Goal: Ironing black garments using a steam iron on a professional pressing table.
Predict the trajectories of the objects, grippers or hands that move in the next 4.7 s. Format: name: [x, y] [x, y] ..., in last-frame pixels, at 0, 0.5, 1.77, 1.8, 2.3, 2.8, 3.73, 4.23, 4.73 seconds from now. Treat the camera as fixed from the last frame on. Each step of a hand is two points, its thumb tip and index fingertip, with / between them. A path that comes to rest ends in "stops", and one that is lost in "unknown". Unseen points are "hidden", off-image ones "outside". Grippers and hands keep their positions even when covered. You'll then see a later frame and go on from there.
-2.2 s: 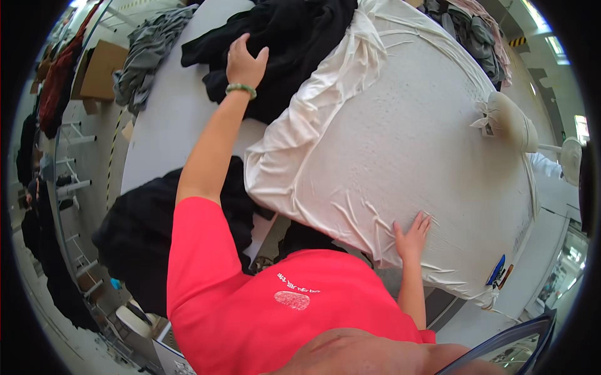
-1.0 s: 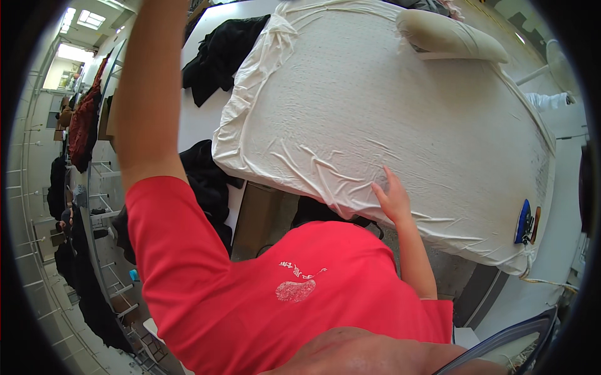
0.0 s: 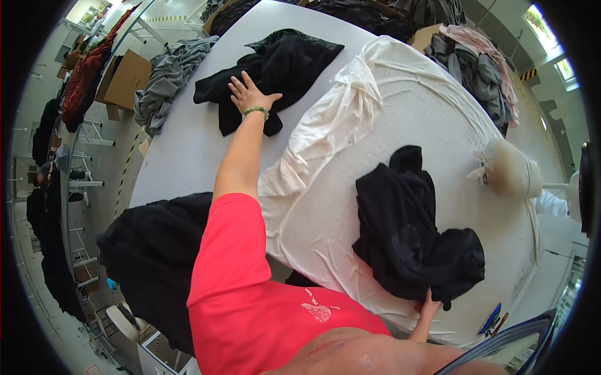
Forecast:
black jacket with elbow patches: [411, 234] [411, 234] [411, 234] [411, 234] [411, 234] [487, 286] [455, 236] [444, 244] [434, 232]
small black garment: [274, 73] [278, 71] [334, 108] stops
left hand: [278, 93]/[244, 74] [227, 51]/[226, 52] [401, 298]/[412, 287] [401, 299]/[411, 288] [428, 279]/[438, 271] [558, 216]/[560, 181] [518, 113]/[513, 79] [504, 229]/[498, 221] [504, 207]/[497, 195]
right hand: [428, 289]/[437, 286] [431, 293]/[436, 292] [483, 170]/[492, 154] [485, 174]/[494, 157] [459, 285]/[468, 287] [516, 349]/[523, 347] [533, 273]/[533, 269] [508, 260]/[504, 258] [507, 245]/[507, 245]

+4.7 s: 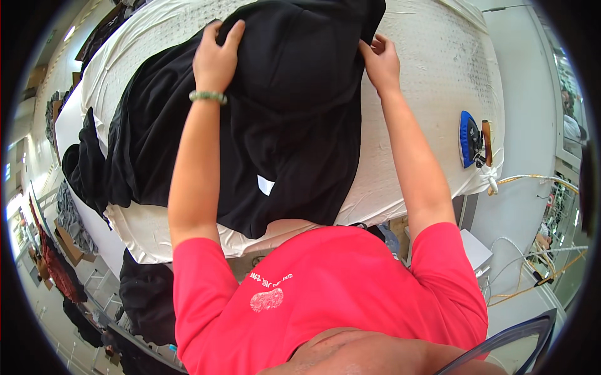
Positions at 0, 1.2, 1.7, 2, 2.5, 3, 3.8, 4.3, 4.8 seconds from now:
black jacket with elbow patches: [258, 117] [297, 109] [267, 108] [270, 108] [270, 108] [270, 108] [270, 108] [275, 102] [358, 119]
blue steam iron with wooden handle: [473, 141] [473, 141] [473, 141] [473, 141] [457, 156] [377, 108] [452, 129] [465, 133] [465, 133]
left hand: [240, 23]/[228, 26] [358, 36]/[357, 10] [365, 87]/[367, 58] [362, 104]/[349, 71] [373, 92]/[360, 60] [302, 163]/[286, 141] [383, 75]/[375, 45] [216, 56]/[203, 36] [162, 87]/[155, 59]
right hand: [362, 37]/[375, 36] [413, 37]/[413, 40] [373, 91]/[394, 65] [440, 119]/[453, 100] [463, 151]/[471, 146] [384, 82]/[386, 65] [450, 116]/[460, 103] [398, 111]/[396, 111] [504, 127]/[511, 119]

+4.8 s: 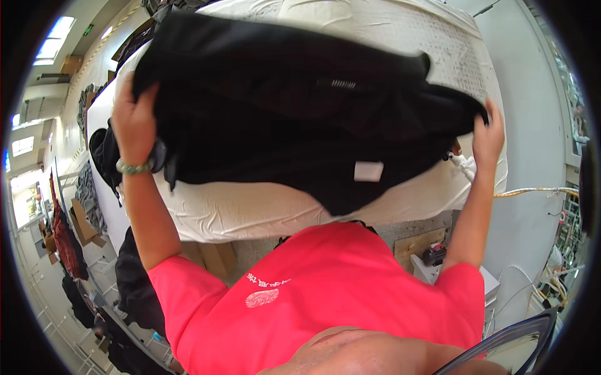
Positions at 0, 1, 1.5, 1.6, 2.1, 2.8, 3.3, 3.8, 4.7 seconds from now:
black jacket with elbow patches: [300, 112] [316, 120] [314, 134] [309, 130] [312, 124] [313, 123] [313, 123] [313, 123] [330, 103]
blue steam iron with wooden handle: [454, 150] [454, 150] [454, 150] [454, 150] [454, 150] [432, 161] [313, 74] [386, 101] [461, 147]
left hand: [150, 87]/[148, 71] [270, 70]/[253, 62] [258, 102]/[252, 83] [281, 84]/[275, 61] [291, 21]/[282, 5] [311, 85]/[300, 56] [257, 136]/[254, 122] [261, 120]/[254, 102] [346, 145]/[325, 114]
right hand: [475, 109]/[484, 99] [344, 74]/[356, 61] [362, 104]/[371, 85] [333, 86]/[345, 64] [332, 16]/[338, 5] [439, 148]/[448, 150] [335, 59]/[349, 46] [403, 92]/[411, 78] [393, 45]/[390, 40]

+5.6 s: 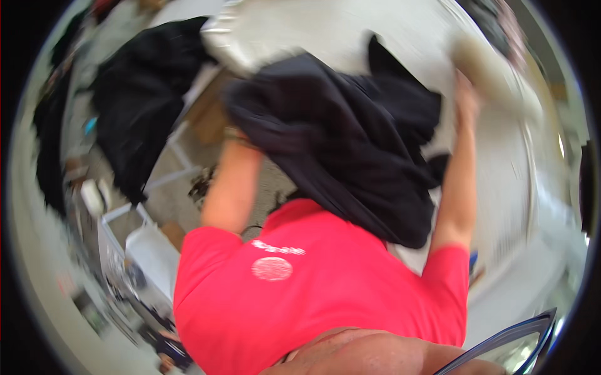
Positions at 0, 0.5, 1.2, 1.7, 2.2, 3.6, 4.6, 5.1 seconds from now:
black jacket with elbow patches: [343, 141] [356, 126] [435, 73] [435, 103] [405, 117] [391, 124] [394, 165] [411, 49]
padded cream pressing swing arm: [493, 80] hidden hidden hidden [455, 28] stops
left hand: [333, 128]/[337, 123] [327, 15]/[363, 1] outside [304, 25]/[321, 21] [387, 9]/[386, 6] [341, 113]/[326, 122] [348, 105]/[363, 102] outside
right hand: [458, 85]/[467, 80] [417, 177]/[424, 179] [526, 314]/[528, 310] [489, 289]/[491, 291] [482, 281]/[483, 281] [464, 242]/[466, 235] [471, 282]/[474, 276] [498, 230]/[509, 224]

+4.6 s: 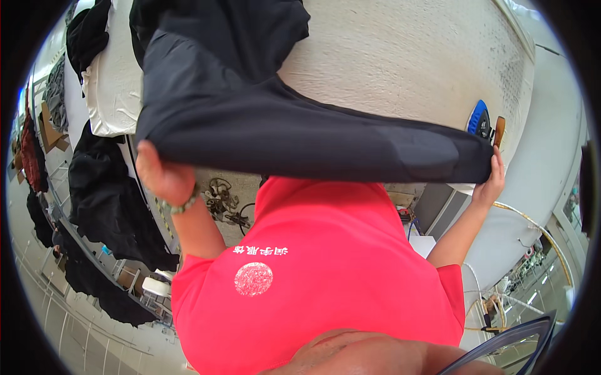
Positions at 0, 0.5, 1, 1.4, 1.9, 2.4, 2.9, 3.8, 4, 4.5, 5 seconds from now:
black jacket with elbow patches: [254, 108] outside [253, 53] [260, 63] [196, 0] [263, 68] [257, 77] [253, 74] [264, 71] [270, 71] [265, 81]
left hand: [150, 126]/[166, 101] [113, 30]/[119, 24] [193, 83]/[194, 86] [198, 101]/[200, 107] [100, 45]/[112, 40] [205, 109]/[205, 106] [194, 113]/[196, 111] [192, 101]/[192, 100] [207, 107]/[199, 104] [287, 42]/[293, 24] [301, 54]/[309, 46]
right hand: [489, 149]/[490, 138] [481, 69]/[491, 54] [435, 105]/[440, 107] [442, 120]/[440, 121] [496, 84]/[487, 72] [438, 114]/[435, 114] [437, 120]/[434, 129] [453, 121]/[446, 120] [451, 126]/[450, 125] [416, 104]/[422, 90] [401, 94]/[402, 80]

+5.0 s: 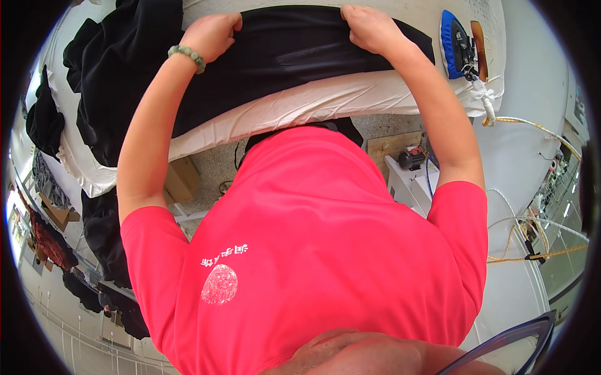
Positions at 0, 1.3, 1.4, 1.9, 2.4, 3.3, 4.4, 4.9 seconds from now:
black jacket with elbow patches: [207, 80] [189, 81] [187, 81] [181, 87] [189, 81] [242, 51] [227, 66] [264, 64]
left hand: [228, 38]/[233, 26] [194, 27]/[187, 26] [191, 28]/[184, 25] [196, 49]/[192, 42] [195, 30]/[194, 23] [291, 42]/[295, 18] [209, 103]/[215, 116] [296, 63]/[285, 35]
right hand: [354, 32]/[350, 18] [299, 15]/[297, 7] [269, 32]/[262, 25] [265, 28]/[266, 22] [243, 44]/[246, 9] [445, 61]/[455, 65] [417, 56]/[418, 44] [443, 65]/[440, 47]

